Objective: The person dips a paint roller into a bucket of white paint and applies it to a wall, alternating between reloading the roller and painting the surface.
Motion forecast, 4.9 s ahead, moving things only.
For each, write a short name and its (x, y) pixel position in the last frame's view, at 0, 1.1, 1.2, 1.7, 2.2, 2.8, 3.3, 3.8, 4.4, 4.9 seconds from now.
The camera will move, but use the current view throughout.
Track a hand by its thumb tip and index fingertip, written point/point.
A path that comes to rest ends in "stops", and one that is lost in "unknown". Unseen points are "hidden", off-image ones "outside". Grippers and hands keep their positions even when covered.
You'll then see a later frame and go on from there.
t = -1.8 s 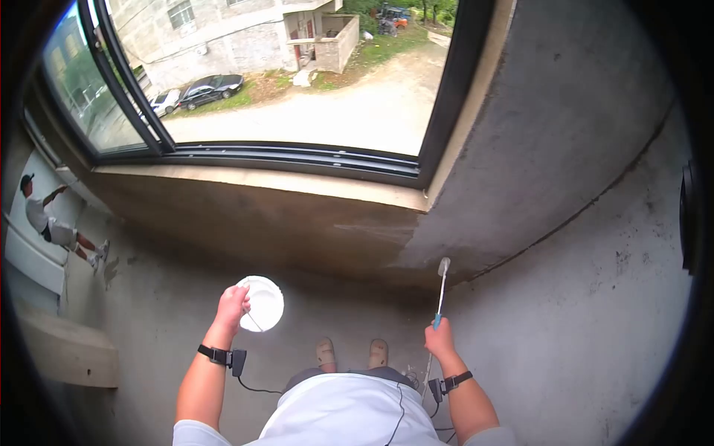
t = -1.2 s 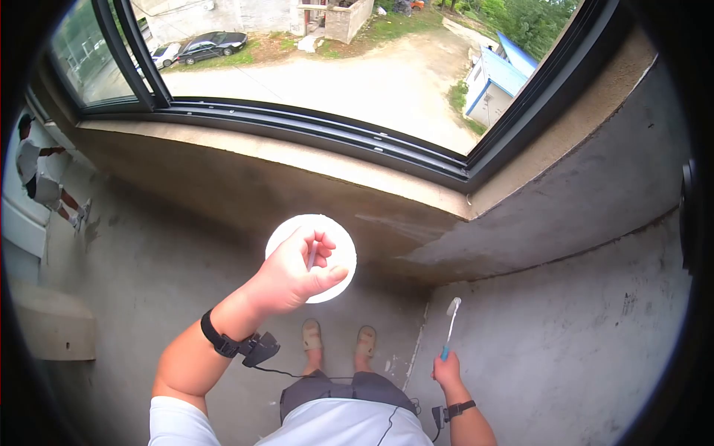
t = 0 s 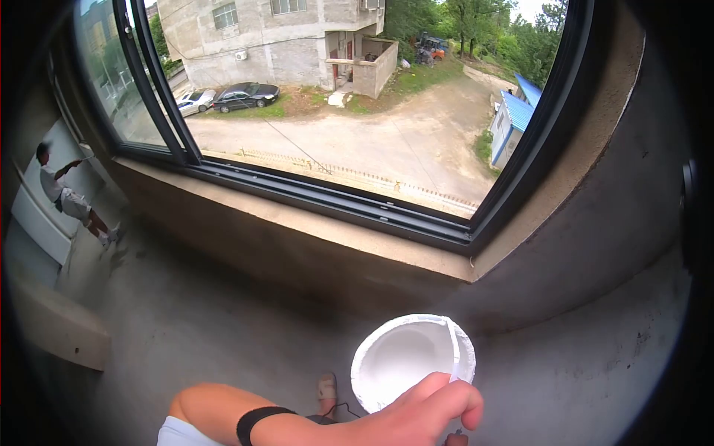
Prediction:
small white paint bucket: (412, 363) (422, 415) (429, 419) (472, 421) (483, 436) (507, 427) (493, 437) outside (485, 423) (419, 367)
paint roller with blue handle: hidden hidden hidden hidden hidden hidden hidden hidden outside (475, 397)
right hand: (442, 440)/(444, 437) (446, 443)/(448, 439) (445, 444)/(448, 440) outside outside outside outside outside outside (462, 431)/(465, 426)

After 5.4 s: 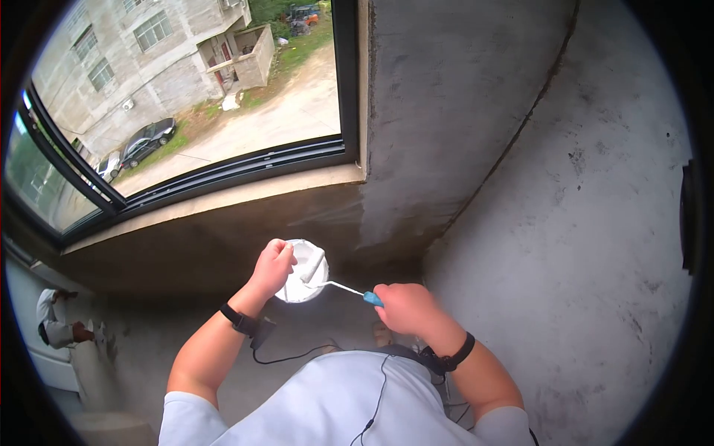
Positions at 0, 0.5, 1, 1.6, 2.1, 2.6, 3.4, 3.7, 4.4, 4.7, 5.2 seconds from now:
small white paint bucket: (302, 272) (317, 279) (330, 273) (337, 280) (328, 281) (323, 278) (336, 285) (341, 285) (341, 284) (341, 283) (327, 287)
paint roller with blue handle: (344, 288) (337, 289) (348, 285) (354, 291) (349, 293) (354, 288) (375, 281) (374, 288) (385, 268) (376, 281) (427, 249)
left hand: (293, 245)/(294, 252) (309, 256)/(311, 265) (326, 250)/(329, 258) (336, 256)/(337, 266) (324, 257)/(324, 266) (316, 249)/(315, 255) (325, 254)/(324, 260) (329, 252)/(329, 258) (329, 252)/(330, 260) (328, 250)/(330, 261) (310, 258)/(311, 272)
right hand: (385, 308)/(388, 302) (364, 301)/(362, 301) (368, 295)/(365, 295) (372, 302)/(369, 304) (374, 304)/(373, 301) (388, 303)/(386, 300) (405, 304)/(404, 291) (407, 305)/(404, 294) (417, 292)/(413, 279) (411, 302)/(408, 288) (443, 276)/(448, 268)

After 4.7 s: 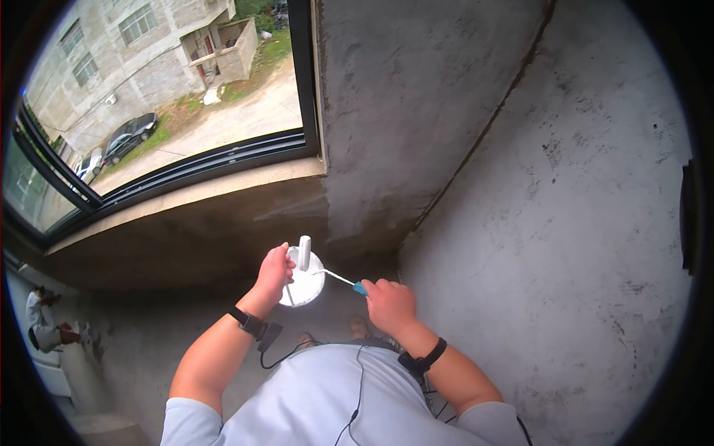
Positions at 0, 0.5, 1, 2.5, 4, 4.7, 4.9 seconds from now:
small white paint bucket: (301, 279) (289, 282) (238, 325) (242, 407) (221, 356) (224, 382) (226, 387)
paint roller with blue handle: (336, 277) (392, 244) (405, 224) (376, 246) (384, 229) stops
left hand: (288, 245)/(290, 257) (273, 253)/(274, 267) (220, 311)/(227, 321) (198, 416)/(214, 422) (201, 348)/(206, 356) (199, 380)/(208, 385) (199, 384)/(207, 388)
right hand: (372, 298)/(369, 284) (409, 272)/(414, 264) (417, 248)/(420, 247) (385, 259)/(386, 261) stops

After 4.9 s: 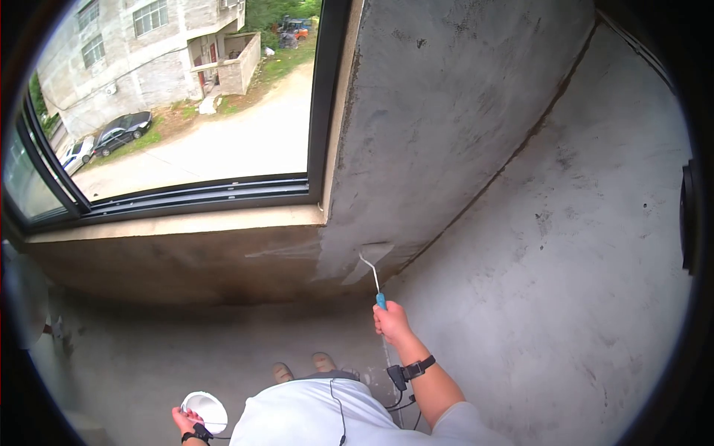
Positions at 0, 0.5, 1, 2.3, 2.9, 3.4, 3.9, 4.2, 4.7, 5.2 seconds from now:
small white paint bucket: (205, 413) (199, 417) (210, 440) outside outside outside outside outside outside (260, 443)
paint roller with blue handle: (375, 275) (372, 281) (358, 286) (377, 280) (366, 281) (357, 284) (346, 291) (344, 293) (355, 289) (384, 279)
left hand: (178, 407)/(186, 412) (172, 418)/(181, 425) (180, 445)/outside outside outside outside outside outside outside outside
right hand: (377, 306)/(380, 313) (378, 302)/(381, 308) (362, 302)/(365, 307) (384, 305)/(386, 314) (374, 302)/(376, 311) (363, 300)/(366, 309) (351, 303)/(354, 309) (349, 302)/(352, 309) (360, 304)/(363, 312) (388, 304)/(391, 314)

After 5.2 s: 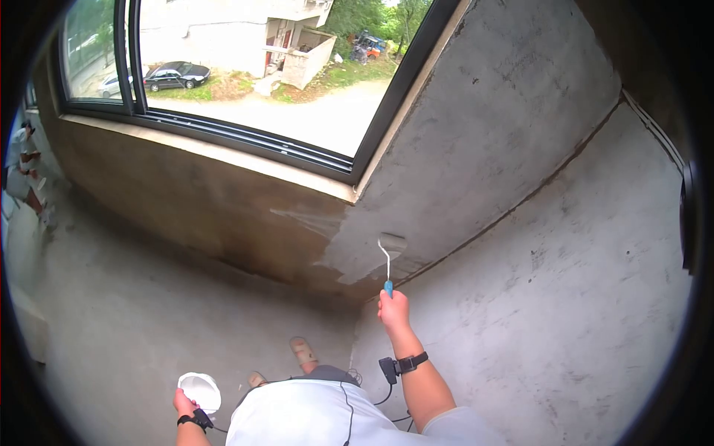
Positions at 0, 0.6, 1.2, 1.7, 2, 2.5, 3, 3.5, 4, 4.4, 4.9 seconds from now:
small white paint bucket: (200, 392) (204, 403) (202, 404) (207, 407) (213, 420) (224, 445) (225, 443) (197, 401) (198, 389) (198, 400) (193, 393)
paint roller with blue handle: (388, 265) (383, 269) (382, 269) (375, 272) (365, 275) (352, 282) (351, 285) (368, 276) (389, 271) (392, 270) (379, 279)
left hand: (181, 389)/(186, 391) (183, 398)/(188, 400) (181, 403)/(185, 405) (185, 406)/(189, 409) (191, 423)/(196, 426) outside (199, 445)/outside (185, 401)/(189, 403) (181, 385)/(186, 388) (179, 392)/(182, 394) (170, 396)/(174, 399)
right hand: (384, 290)/(383, 300) (378, 294)/(378, 301) (378, 291)/(379, 296) (372, 287)/(374, 293) (362, 288)/(366, 290) (350, 286)/(354, 286) (352, 284)/(356, 285) (367, 291)/(368, 295) (389, 287)/(388, 293) (392, 285)/(392, 290) (377, 288)/(379, 291)

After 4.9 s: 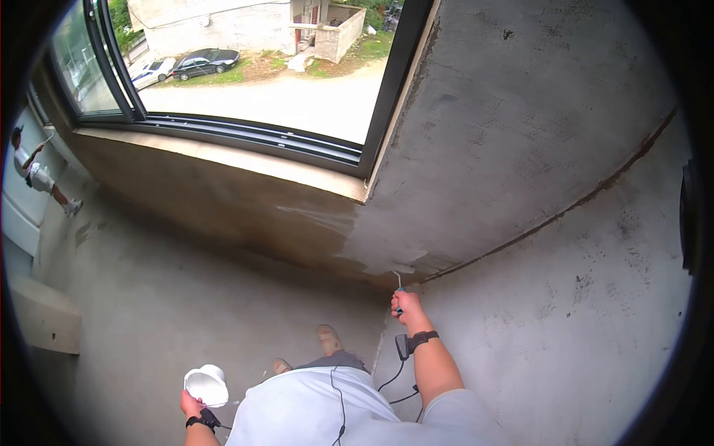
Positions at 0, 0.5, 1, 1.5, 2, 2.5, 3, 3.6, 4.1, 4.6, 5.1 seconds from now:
small white paint bucket: (206, 386) (208, 400) (215, 382) (217, 381) (219, 396) (218, 394) (218, 383) (214, 381) (209, 373) (213, 396) (209, 395)
paint roller with blue handle: (399, 282) (399, 281) (424, 279) (411, 283) (404, 279) (404, 280) (419, 279) (431, 282) (418, 282) (404, 283) (410, 286)
left hand: (184, 389)/(189, 391) (186, 394)/(191, 397) (193, 377)/(201, 379) (197, 373)/(203, 375) (195, 391)/(201, 392) (196, 391)/(202, 392) (196, 378)/(201, 379) (190, 373)/(194, 374) (183, 364)/(193, 369) (185, 394)/(193, 399) (184, 390)/(191, 396)
right hand: (397, 292)/(398, 296) (397, 289)/(400, 293) (425, 301)/(422, 306) (413, 307)/(412, 313) (401, 292)/(401, 298) (400, 292)/(400, 296) (416, 306)/(412, 311) (429, 302)/(426, 307) (412, 293)/(415, 296) (402, 288)/(404, 290) (408, 295)/(409, 298)

